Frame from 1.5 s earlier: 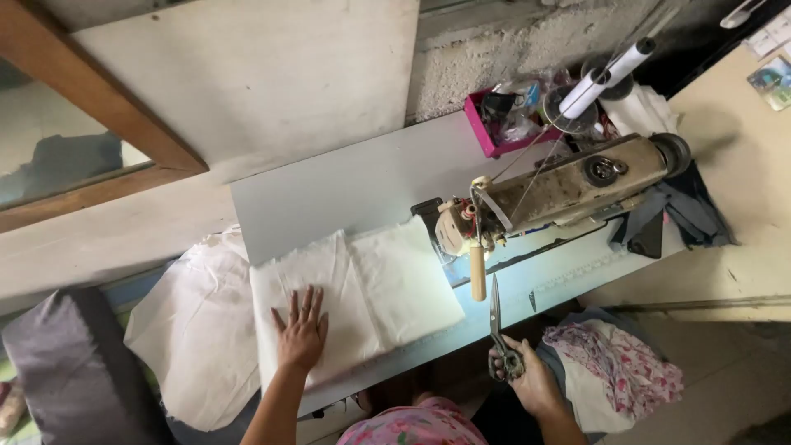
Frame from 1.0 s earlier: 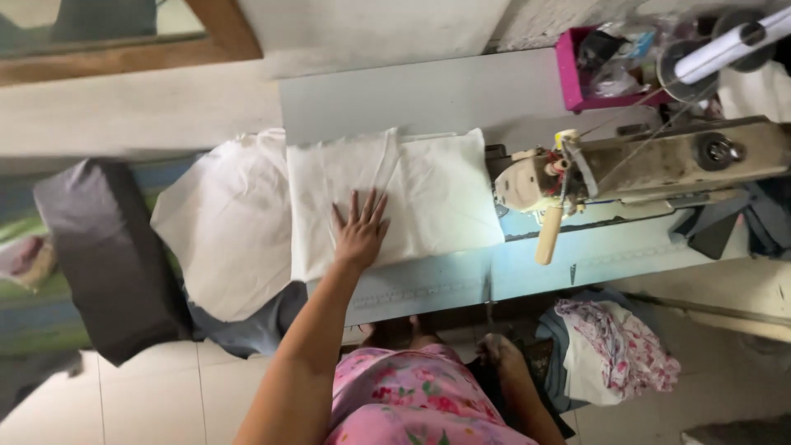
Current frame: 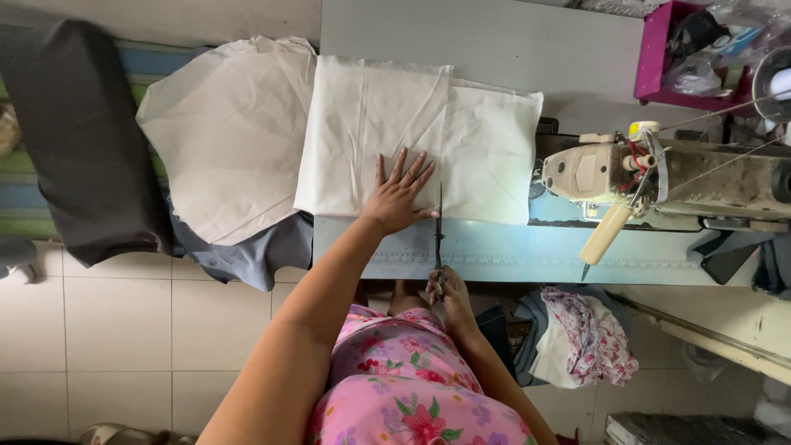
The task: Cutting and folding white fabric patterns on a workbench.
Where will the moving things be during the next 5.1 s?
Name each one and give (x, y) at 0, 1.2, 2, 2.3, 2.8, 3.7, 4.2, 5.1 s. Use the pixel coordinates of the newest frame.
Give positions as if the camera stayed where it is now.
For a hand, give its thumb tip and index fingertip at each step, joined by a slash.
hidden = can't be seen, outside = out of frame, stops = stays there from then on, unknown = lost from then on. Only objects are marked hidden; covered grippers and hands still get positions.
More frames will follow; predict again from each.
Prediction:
metal tailor scissors: (439, 245) (435, 242) (438, 221) (437, 218) (437, 206) (443, 172) (447, 152) (487, 273)
small rectangular white fabric piece: (491, 153) (491, 153) (491, 153) (491, 153) (491, 153) (491, 153) (491, 153) (506, 175)
left hand: (441, 216)/(434, 164) (433, 211)/(432, 172) (433, 224)/(426, 175) (430, 219)/(425, 178) (417, 178)/(423, 160) (422, 171)/(416, 136) (421, 171)/(416, 137) (500, 167)/(503, 157)
right hand: (430, 273)/(429, 277) (425, 263)/(429, 277) (432, 235)/(431, 255) (427, 236)/(430, 254) (425, 223)/(428, 239) (430, 188)/(432, 204) (438, 157)/(435, 181) (474, 317)/(478, 325)

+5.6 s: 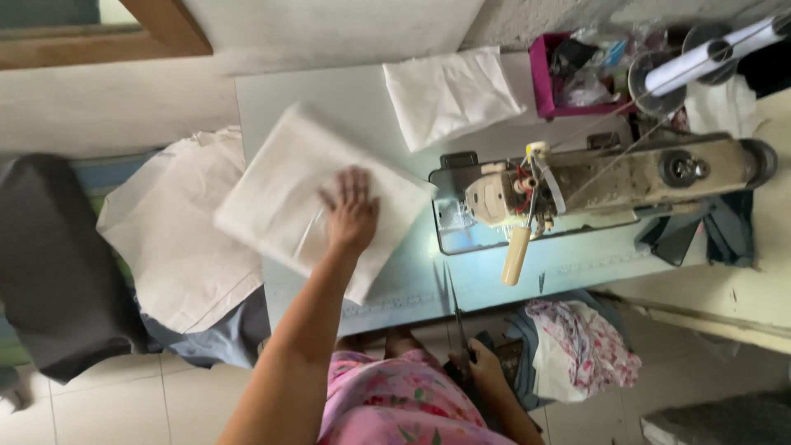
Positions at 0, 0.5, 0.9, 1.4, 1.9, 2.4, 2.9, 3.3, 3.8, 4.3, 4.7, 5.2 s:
metal tailor scissors: (459, 319) (420, 310) (410, 306) (409, 301) (412, 300) (410, 299) (409, 302) (408, 301) (411, 314) stops
folded white fabric panel: (324, 200) (361, 192) (360, 199) (357, 204) (357, 204) (357, 204) (357, 204) (357, 204) (360, 215) (363, 209) (365, 209) (370, 215)
left hand: (376, 198)/(363, 170) (364, 231)/(354, 204) (360, 237)/(354, 210) (372, 248)/(366, 219) (374, 247)/(369, 220) (385, 267)/(379, 234) (394, 270)/(387, 237) (399, 280)/(382, 235) (399, 285)/(392, 243) (397, 287)/(389, 248) (402, 289)/(389, 252) (432, 290)/(443, 265)
right hand: (451, 353)/(467, 361) (417, 345)/(424, 350) (418, 336)/(411, 353) (407, 334)/(410, 344) (409, 329)/(413, 340) (407, 328)/(412, 339) (405, 328)/(415, 347) (399, 332)/(412, 344) (398, 334)/(411, 345) (397, 314)/(411, 331) stops

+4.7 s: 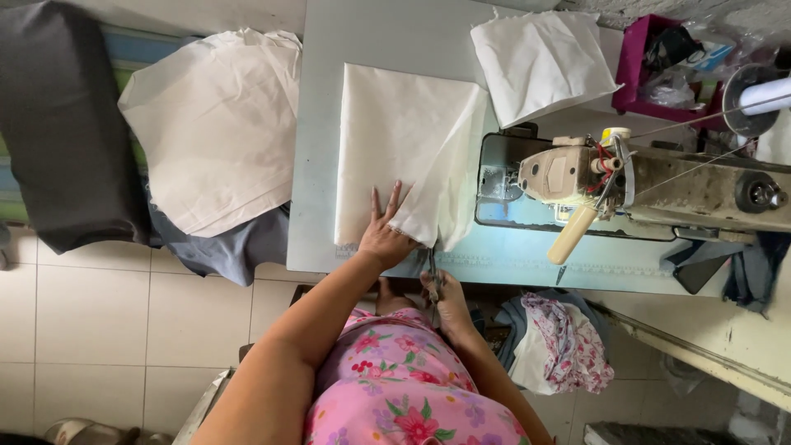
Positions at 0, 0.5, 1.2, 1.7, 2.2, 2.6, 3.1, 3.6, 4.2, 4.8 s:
metal tailor scissors: (433, 269) (432, 266) (434, 258) (433, 238) (435, 241) (437, 237) (436, 231) (435, 224) (437, 216) (437, 202)
left hand: (430, 244)/(425, 205) (461, 252)/(476, 231) (449, 234)/(446, 232) (423, 226)/(424, 212) (412, 255)/(429, 238) (416, 263)/(433, 238) (414, 276)/(430, 248) (418, 265)/(428, 247) (421, 257)/(432, 229) (421, 261)/(432, 232)
right hand: (421, 269)/(430, 288) (419, 267)/(429, 286) (417, 265)/(430, 285) (423, 258)/(430, 277) (422, 261)/(430, 280) (422, 253)/(428, 271) (423, 246)/(429, 265) (425, 241)/(432, 261) (428, 230)/(434, 248) (428, 211)/(431, 232)

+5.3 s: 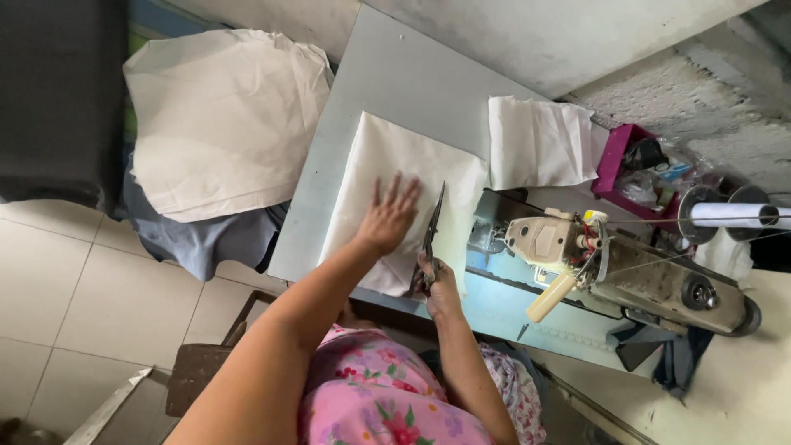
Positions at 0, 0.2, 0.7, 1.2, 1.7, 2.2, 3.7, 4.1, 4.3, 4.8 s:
metal tailor scissors: (429, 240) (429, 229) (433, 218) (435, 212) (439, 203) (442, 190) (444, 177) (446, 210) (456, 338) (457, 342)
folded white fabric panel: (403, 208) (403, 208) (403, 208) (403, 208) (403, 208) (403, 208) (403, 208) (403, 208) (389, 206) (407, 179)
narrow white fabric strip: hidden hidden (465, 201) (465, 201) (465, 201) (465, 201) (465, 201) (475, 212) (489, 312) hidden
left hand: (418, 214)/(426, 186) (414, 212)/(419, 181) (425, 187)/(431, 157) (428, 178)/(437, 151) (431, 175)/(439, 147) (431, 177)/(437, 144) (430, 179)/(432, 147) (424, 179)/(432, 152) (359, 184)/(340, 152) (369, 227)/(390, 218)
right hand: (418, 251)/(419, 269) (418, 237)/(418, 257) (425, 225)/(422, 245) (425, 221)/(421, 240) (430, 210)/(425, 232) (432, 196)/(428, 220) (429, 182)/(427, 202) (421, 232)/(428, 249) (438, 338)/(441, 347) (440, 370)/(430, 371)

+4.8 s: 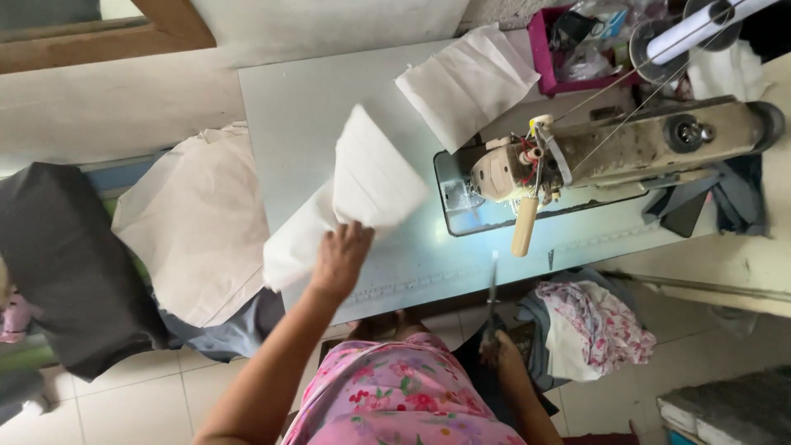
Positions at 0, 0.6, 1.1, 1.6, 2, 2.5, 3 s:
metal tailor scissors: (492, 305) (436, 295) (438, 284) (435, 289) (434, 281) (437, 271) (444, 257)
folded white fabric panel: (346, 198) (361, 222) (359, 219) (355, 220) (357, 230) (358, 245) (361, 258)
left hand: (351, 252)/(364, 233) (372, 256)/(369, 250) (357, 244)/(367, 220) (401, 244)/(401, 215) (403, 259)/(404, 228) (406, 277)/(409, 245) (407, 295)/(411, 262)
right hand: (489, 338)/(482, 344) (461, 332)/(443, 329) (470, 309)/(435, 314) (454, 316)/(440, 327) (455, 309)/(439, 318) (462, 296)/(437, 307) (470, 287)/(442, 296)

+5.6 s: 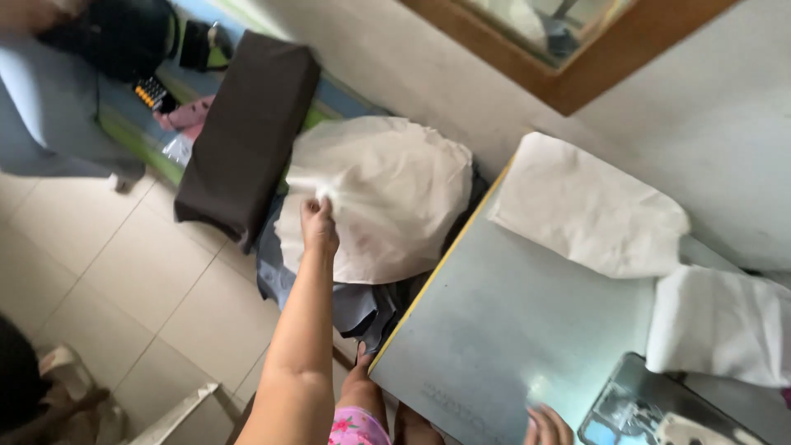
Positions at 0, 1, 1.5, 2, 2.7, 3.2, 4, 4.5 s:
large rounded white fabric piece: (374, 200) (508, 344) (499, 324) (514, 361) (584, 320) (463, 295) (511, 397) (526, 401)
left hand: (324, 196)/(318, 206) (466, 386)/(476, 366) (492, 411)/(511, 362) (438, 361)/(484, 345) (305, 171)/(346, 172) (344, 251)/(370, 253) (442, 310)/(453, 288) (443, 278)/(439, 270)
right hand: (533, 419)/(529, 408) (584, 392)/(587, 375) (556, 376)/(572, 375) (550, 406)/(552, 396) outside (534, 361)/(533, 347) outside outside

